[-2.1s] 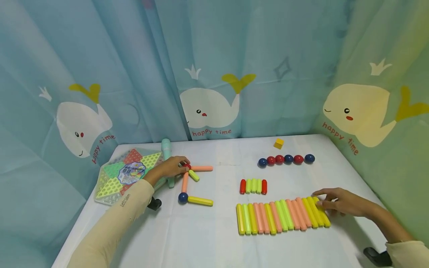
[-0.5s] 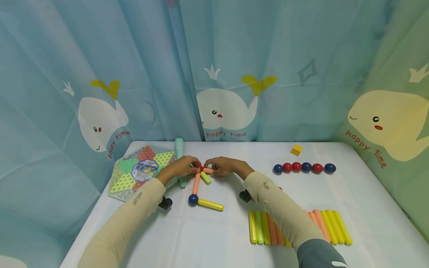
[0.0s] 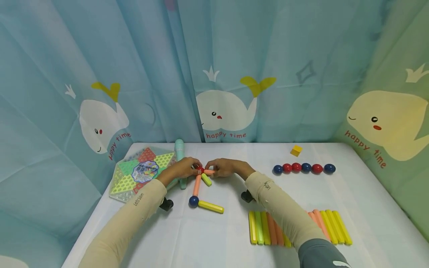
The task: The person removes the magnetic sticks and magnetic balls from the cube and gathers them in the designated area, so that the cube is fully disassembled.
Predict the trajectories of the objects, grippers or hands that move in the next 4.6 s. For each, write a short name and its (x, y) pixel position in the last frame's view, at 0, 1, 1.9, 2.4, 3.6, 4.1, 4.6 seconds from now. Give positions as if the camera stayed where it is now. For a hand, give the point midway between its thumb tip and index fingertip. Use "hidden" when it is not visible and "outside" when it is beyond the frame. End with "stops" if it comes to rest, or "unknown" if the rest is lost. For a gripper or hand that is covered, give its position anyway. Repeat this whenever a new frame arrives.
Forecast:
long pink magnetic stick: (210, 172) (235, 162) (355, 229) (349, 224) stops
short lime green magnetic stick: (206, 180) (206, 180) (206, 180) (206, 180) (208, 174) (211, 170) (263, 177)
right hand: (217, 174) (240, 166) (352, 211) unknown

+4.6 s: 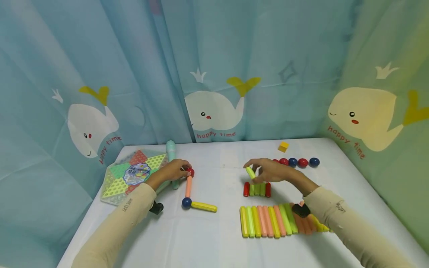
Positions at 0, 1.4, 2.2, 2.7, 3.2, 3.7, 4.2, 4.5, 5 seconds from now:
short lime green magnetic stick: (251, 173) (272, 184) stops
long yellow magnetic stick: (204, 206) (204, 206) (199, 205) (210, 208) (235, 213) (237, 218) (234, 221) (234, 224) (238, 222)
right hand: (255, 176) (270, 179) (203, 208) (208, 205) (237, 203) (245, 207) (242, 207) (239, 209) (238, 206)

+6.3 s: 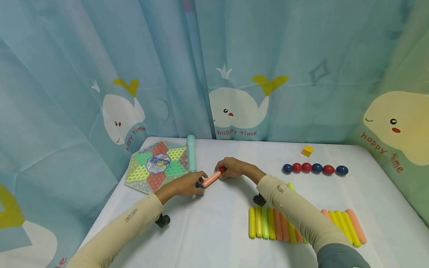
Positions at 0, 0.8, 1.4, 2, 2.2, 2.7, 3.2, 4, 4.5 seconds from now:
red magnetic ball: (223, 170) (224, 172) (231, 170) (273, 159) (275, 161) (277, 164) stops
dark blue magnetic ball: (200, 185) (200, 181) (201, 181) (202, 182) (202, 183) (202, 183) (202, 182) (204, 184) (206, 195)
long pink magnetic stick: (212, 179) (213, 179) (214, 180) (216, 182) (216, 181) (216, 181) (216, 182) (218, 184) (219, 186)
right hand: (226, 175) (230, 178) (237, 174) (277, 161) (279, 164) (282, 168) (284, 168) (269, 166) (249, 182)

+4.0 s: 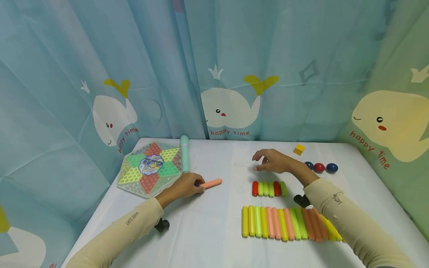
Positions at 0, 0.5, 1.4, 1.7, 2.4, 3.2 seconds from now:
dark blue magnetic ball: (197, 184) (199, 195) (215, 201) (220, 195) (265, 182) (315, 170)
long pink magnetic stick: (211, 184) (212, 186) (207, 192) (209, 192) (218, 199) (239, 216)
left hand: (213, 188) (214, 183) (216, 194) (217, 193) (233, 194) (243, 198)
right hand: (262, 165) (241, 182) (229, 197) (225, 198) (269, 185) (317, 173)

